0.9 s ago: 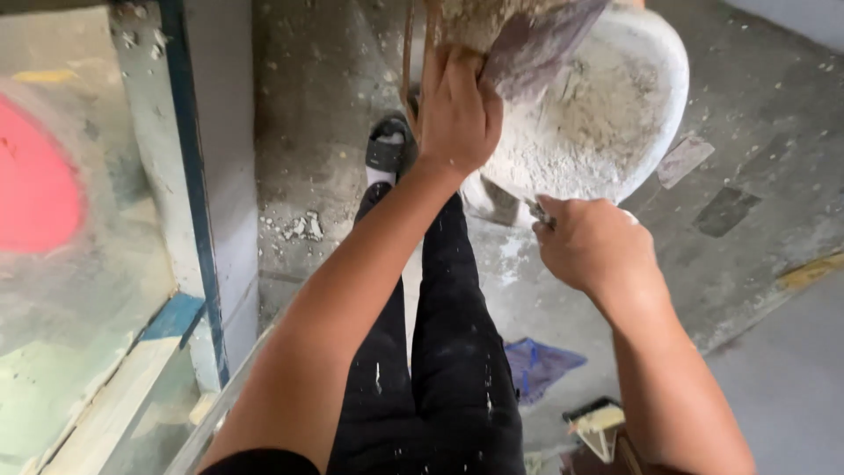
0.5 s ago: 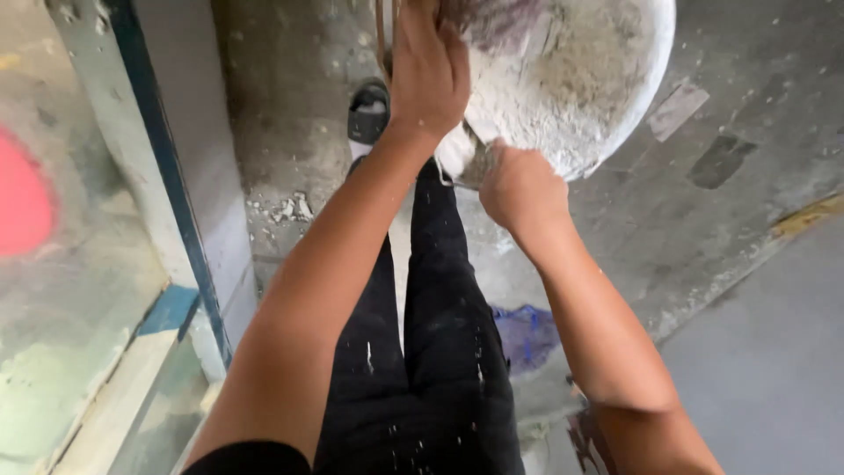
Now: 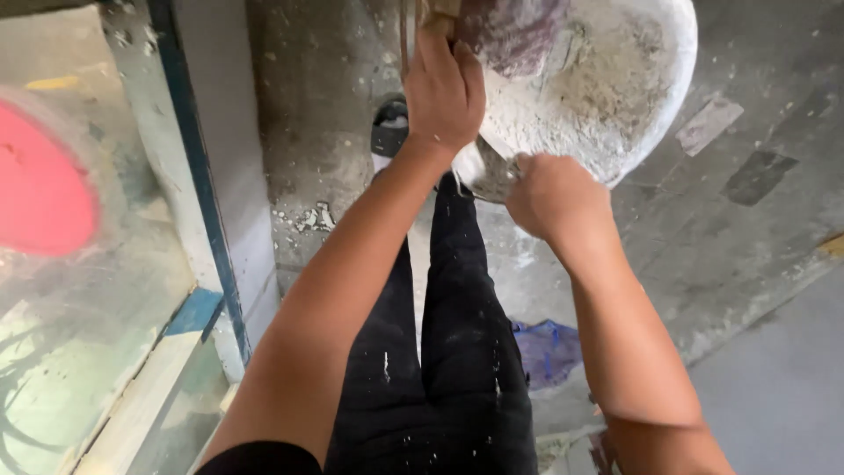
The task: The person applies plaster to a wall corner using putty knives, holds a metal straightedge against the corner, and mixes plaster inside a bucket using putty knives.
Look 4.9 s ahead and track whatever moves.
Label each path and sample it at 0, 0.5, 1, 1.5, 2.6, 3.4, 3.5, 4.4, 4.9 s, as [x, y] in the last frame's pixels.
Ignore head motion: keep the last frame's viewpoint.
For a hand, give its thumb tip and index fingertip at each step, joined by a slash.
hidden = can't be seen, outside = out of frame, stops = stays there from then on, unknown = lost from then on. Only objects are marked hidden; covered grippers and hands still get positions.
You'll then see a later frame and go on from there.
maroon plastic scraper: [512, 32] [496, 32] [506, 41] [485, 40] [484, 30] [487, 20] [487, 24] [488, 26] [480, 22]
metal putty knife: [501, 146] [505, 140] [507, 138] [505, 143] [539, 147] [551, 102] [553, 102] [541, 135] [564, 56]
left hand: [461, 45]/[453, 21] [435, 40]/[431, 20] [449, 58]/[443, 35] [441, 73]/[438, 53] [442, 70]/[436, 51] [442, 71]/[436, 47] [440, 73]/[435, 48] [442, 74]/[438, 54] [435, 70]/[432, 49]
right hand: [517, 188]/[517, 177] [534, 179]/[538, 181] [533, 186]/[528, 180] [531, 184]/[528, 177] [565, 175]/[567, 170] [570, 137]/[571, 131] [577, 128]/[579, 118] [557, 175]/[543, 145] [585, 119]/[593, 75]

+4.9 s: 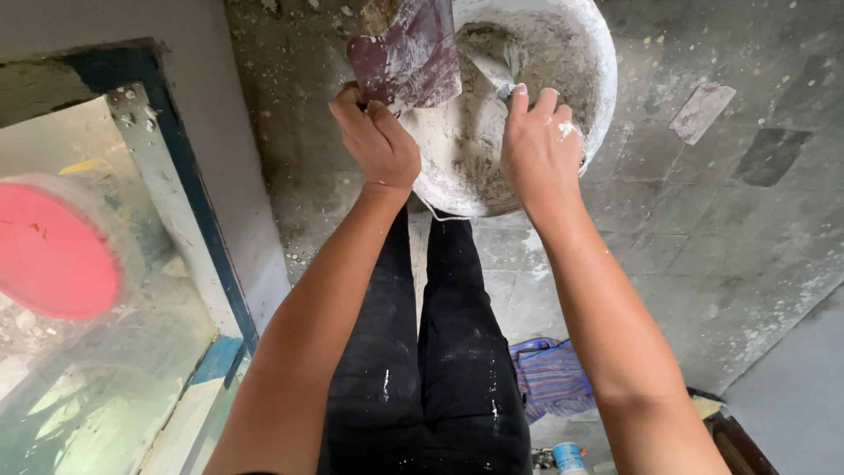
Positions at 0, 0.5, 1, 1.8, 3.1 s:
metal putty knife: [497, 75] [499, 76] [497, 77] [504, 92] [553, 109]
left hand: [374, 107]/[368, 89] [373, 106]/[370, 94] [374, 107]/[367, 90] [371, 108]/[368, 97] [383, 89]/[377, 68]
right hand: [530, 129]/[528, 88] [528, 135]/[518, 85] [530, 127]/[515, 83] [525, 151]/[519, 109] [535, 161]/[554, 127]

